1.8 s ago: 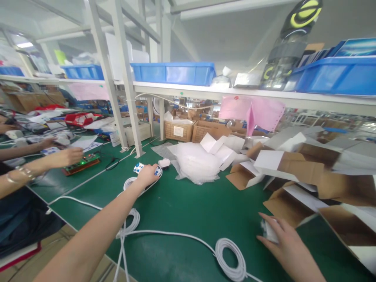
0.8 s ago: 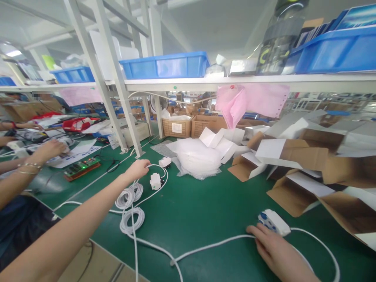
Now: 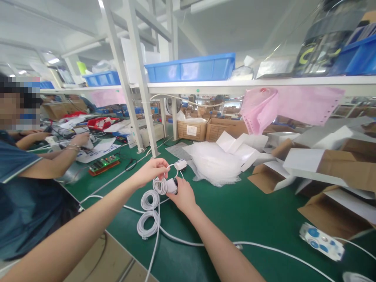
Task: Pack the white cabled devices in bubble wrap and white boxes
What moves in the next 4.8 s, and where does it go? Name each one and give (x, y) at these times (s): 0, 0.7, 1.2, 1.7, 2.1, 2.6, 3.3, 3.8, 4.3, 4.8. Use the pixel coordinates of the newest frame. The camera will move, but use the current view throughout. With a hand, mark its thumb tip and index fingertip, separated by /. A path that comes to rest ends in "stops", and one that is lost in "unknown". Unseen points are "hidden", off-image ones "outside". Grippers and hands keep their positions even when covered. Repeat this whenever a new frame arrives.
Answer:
white and blue device with coiled cable: (180, 164) (180, 164) (180, 164) (181, 178) (197, 207) (162, 192) (176, 198) (201, 213) (205, 182) (205, 182)
white cabled device with black plug: (172, 186) (238, 194) (247, 185) stops
white device with coiled cable: hidden (156, 168) (156, 168) (157, 167) (157, 167) (155, 168) (155, 168) (175, 164) (191, 170) (191, 170)
left hand: (172, 168)/(168, 170) (201, 178)/(200, 178) (159, 185)/(159, 186) unknown
right hand: (168, 190)/(174, 180) (241, 194)/(237, 190) (194, 195)/(182, 181) (199, 231)/(197, 228) (224, 222)/(218, 218) (136, 243)/(142, 209) (203, 246)/(189, 237) (200, 220)/(201, 196) (252, 200)/(255, 192) (326, 245)/(317, 221)

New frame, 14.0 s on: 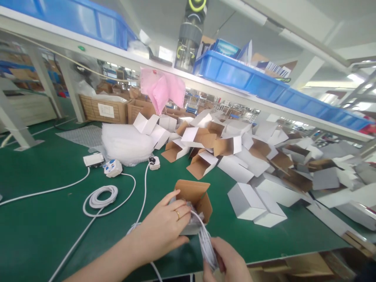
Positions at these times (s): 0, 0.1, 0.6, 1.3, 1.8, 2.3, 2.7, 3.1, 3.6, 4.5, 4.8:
white and blue device with coiled cable: (192, 220) (193, 220) (191, 220) (187, 219) (172, 212) (171, 224) (171, 226) (168, 229) (162, 225) (172, 221) (173, 221)
bubble wrap bag: (192, 219) (193, 219) (184, 219) (168, 219) stops
white cardboard box with brown interior: (193, 210) (193, 210) (186, 208) (186, 208) (175, 213) (177, 219) (175, 220) (175, 222) (178, 218) stops
left hand: (192, 238)/(193, 220) (189, 238)/(190, 221) (182, 230)/(185, 221) (188, 241)/(189, 220) (181, 235)/(188, 232) (155, 230)/(164, 217) (154, 228)/(163, 215) (153, 241)/(164, 229) (167, 256)/(182, 240) (168, 219)/(180, 223) (162, 220)/(171, 210)
right hand: (211, 261)/(202, 256) (213, 262)/(204, 260) (195, 232)/(205, 212) (204, 237)/(200, 222) (194, 221)/(194, 203) (190, 217)/(183, 217) (187, 221)/(180, 226) (198, 222)/(185, 226) (223, 230)/(218, 233) (191, 216)/(190, 219) (189, 213)/(185, 212)

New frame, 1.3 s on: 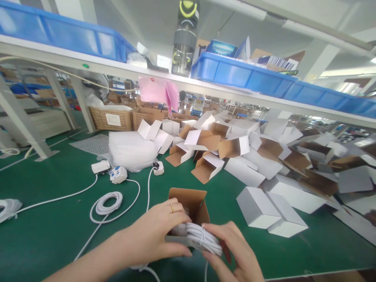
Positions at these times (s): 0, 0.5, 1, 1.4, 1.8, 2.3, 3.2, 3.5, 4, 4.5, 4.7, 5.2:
white and blue device with coiled cable: (187, 228) (171, 221) (171, 233) (173, 235) (167, 239) (157, 236) (170, 231) (172, 230) (173, 229) (170, 226) stops
white cardboard box with brown interior: (188, 215) (177, 221) (179, 228) (177, 229) (176, 231) (180, 226) (178, 224) (178, 224) (178, 221) stops
left hand: (190, 253)/(190, 229) (180, 245)/(189, 242) (156, 239)/(164, 226) (154, 237)/(163, 224) (152, 252)/(162, 238) (167, 268)/(184, 250) (166, 228)/(179, 232) (162, 228)/(170, 218) (160, 230)/(166, 215) (169, 218)/(174, 210) (172, 217)/(174, 213) (168, 218)/(172, 217)
right hand: (207, 248)/(201, 232) (196, 230)/(196, 210) (193, 226)/(186, 225) (191, 230)/(183, 234) (200, 232)/(187, 235) (225, 242)/(219, 246) (192, 225)/(192, 228) (191, 222)/(186, 220) (189, 220)/(183, 216) (194, 224)/(188, 216) (190, 227)/(186, 222) (185, 230)/(183, 232)

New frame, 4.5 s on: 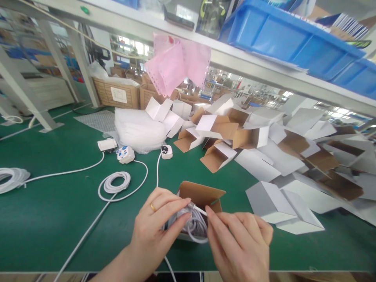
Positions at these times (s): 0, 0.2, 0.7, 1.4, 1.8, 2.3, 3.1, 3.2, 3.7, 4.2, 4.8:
white and blue device with coiled cable: (191, 222) (191, 223) (189, 224) (186, 225) (186, 225) (185, 225) (192, 215) (191, 216) (186, 216) (185, 212) (186, 209)
white cardboard box with brown interior: (197, 211) (197, 211) (197, 211) (197, 211) (197, 211) (197, 211) (199, 209) (198, 210) (192, 210) (191, 206) (193, 205)
left hand: (186, 209)/(192, 202) (189, 210)/(194, 206) (185, 210)/(192, 210) (186, 218)/(195, 217) (187, 223)/(195, 221) (187, 215)/(195, 207) (209, 246)/(210, 229) (207, 242)/(214, 231) (178, 217)/(180, 201) (175, 212)/(181, 214) (176, 221)/(188, 217)
right hand: (212, 217)/(206, 209) (208, 221)/(204, 215) (203, 224)/(201, 226) (200, 227)/(197, 226) (196, 226)/(194, 233) (201, 224)/(193, 229) (253, 192)/(243, 188) (241, 192)/(233, 186) (202, 202)/(195, 201) (199, 196)/(195, 206) (198, 197)/(196, 204)

